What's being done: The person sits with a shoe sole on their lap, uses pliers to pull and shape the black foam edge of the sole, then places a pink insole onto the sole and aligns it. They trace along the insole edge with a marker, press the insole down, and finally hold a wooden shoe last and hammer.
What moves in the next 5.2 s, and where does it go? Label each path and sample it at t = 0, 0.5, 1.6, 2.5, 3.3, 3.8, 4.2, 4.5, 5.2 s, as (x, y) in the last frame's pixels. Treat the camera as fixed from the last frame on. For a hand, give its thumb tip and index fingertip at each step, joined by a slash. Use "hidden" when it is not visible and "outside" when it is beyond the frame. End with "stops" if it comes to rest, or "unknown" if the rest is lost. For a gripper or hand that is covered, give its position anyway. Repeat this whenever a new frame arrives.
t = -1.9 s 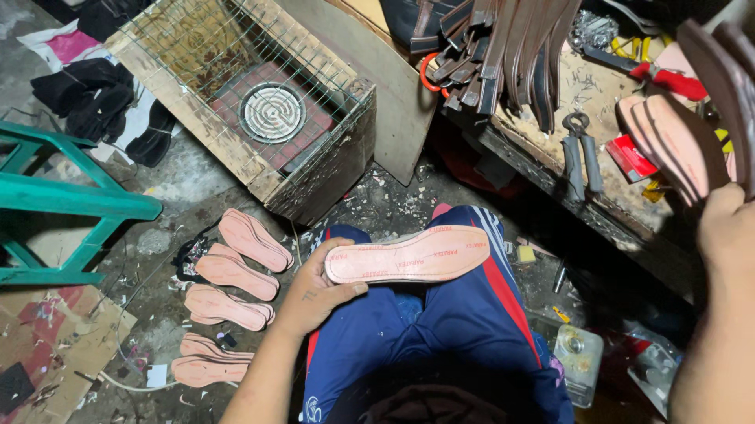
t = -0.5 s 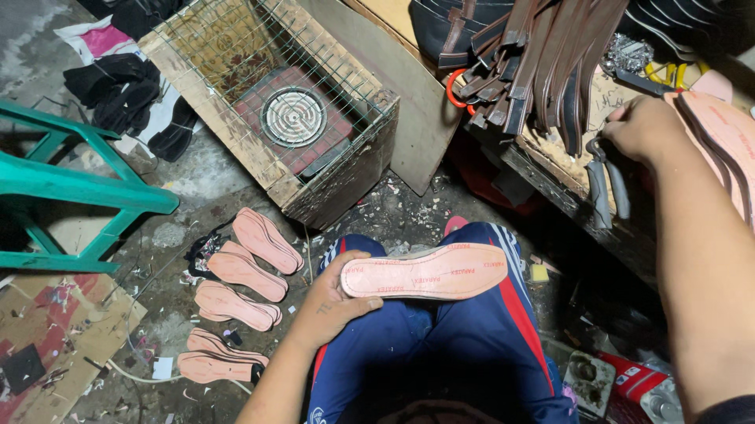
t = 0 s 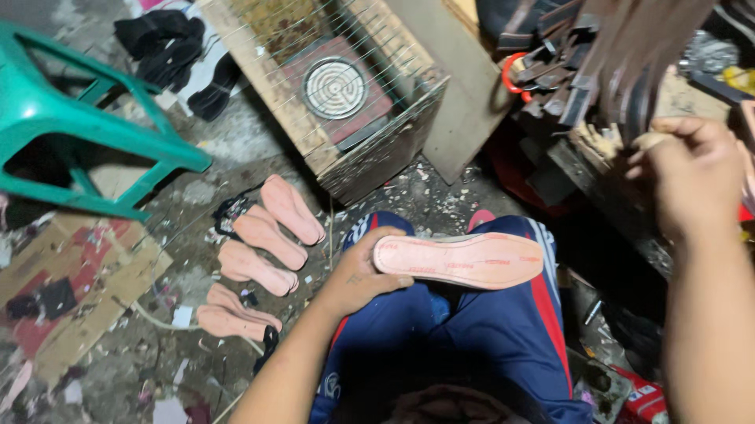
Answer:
wooden shoe last with pink insole: (458, 260) (483, 260) (478, 258) (474, 258) (467, 260) (438, 257) (438, 256) (439, 256) (452, 258)
cobbler's hammer with wooden handle: hidden hidden hidden hidden outside outside outside (753, 321) (547, 291)
stack of pink soles with brown edges: (748, 159) (748, 159) (748, 159) (748, 159) (748, 159) (748, 159) (748, 159) outside (752, 191)
left hand: (408, 284)/(404, 237) (411, 287)/(407, 239) (407, 285)/(407, 237) (405, 283)/(408, 239) (397, 278)/(398, 235) (388, 281)/(387, 234) (389, 281)/(387, 234) (390, 281)/(388, 234) (404, 281)/(400, 236)
right hand: (651, 140)/(653, 135) (413, 269)/(403, 261) (387, 259)/(386, 252) (382, 264)/(380, 257) (373, 260)/(376, 247) (704, 324)/outside outside outside (526, 325)/(526, 304)

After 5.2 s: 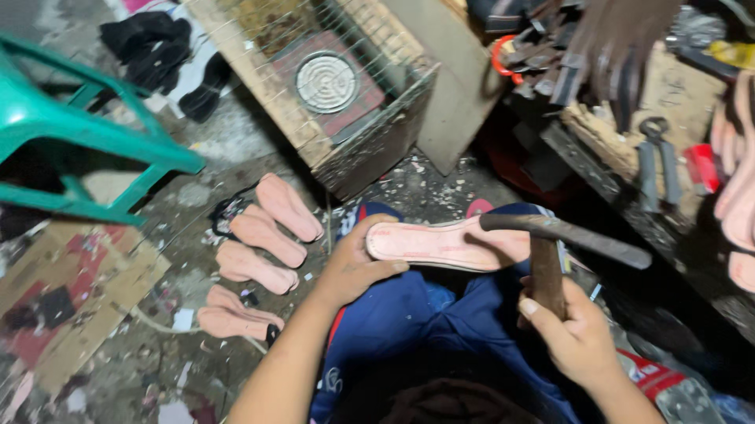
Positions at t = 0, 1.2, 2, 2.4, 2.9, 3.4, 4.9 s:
wooden shoe last with pink insole: (451, 244) (462, 235) (449, 244) (481, 190) (388, 208) (405, 219) (373, 273)
cobbler's hammer with wooden handle: (546, 269) (452, 280) (573, 260) (689, 246) (533, 276) (502, 271) (441, 269)
left hand: (404, 269)/(398, 225) (408, 269)/(405, 227) (402, 268)/(398, 231) (465, 236)/(455, 185) (352, 174)/(394, 179) (365, 184)/(406, 189) (374, 247)/(366, 201)
right hand: (527, 307)/(526, 286) (453, 304)/(453, 269) (560, 287)/(551, 290) (645, 292)/(662, 277) (527, 306)/(509, 292) (498, 303)/(483, 290) (416, 320)/(421, 285)

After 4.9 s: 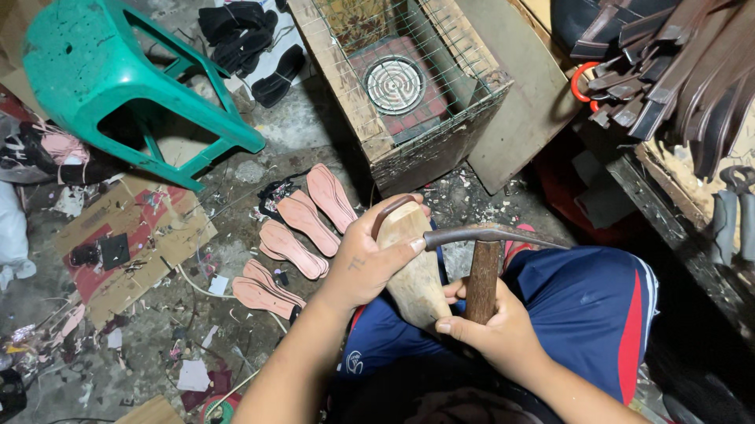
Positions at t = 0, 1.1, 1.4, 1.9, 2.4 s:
wooden shoe last with pink insole: (413, 269) (394, 244) (386, 249) (390, 234) (368, 234)
cobbler's hammer with wooden handle: (484, 277) (555, 299) (541, 306) (529, 303) (545, 266)
left hand: (420, 244)/(419, 199) (351, 197)/(366, 197) (358, 204)/(383, 207) (345, 207)/(361, 205) (306, 191)/(330, 181)
right hand: (443, 326)/(454, 293) (545, 327)/(539, 322) (537, 333)/(525, 321) (521, 333)/(517, 324) (549, 293)/(524, 288)

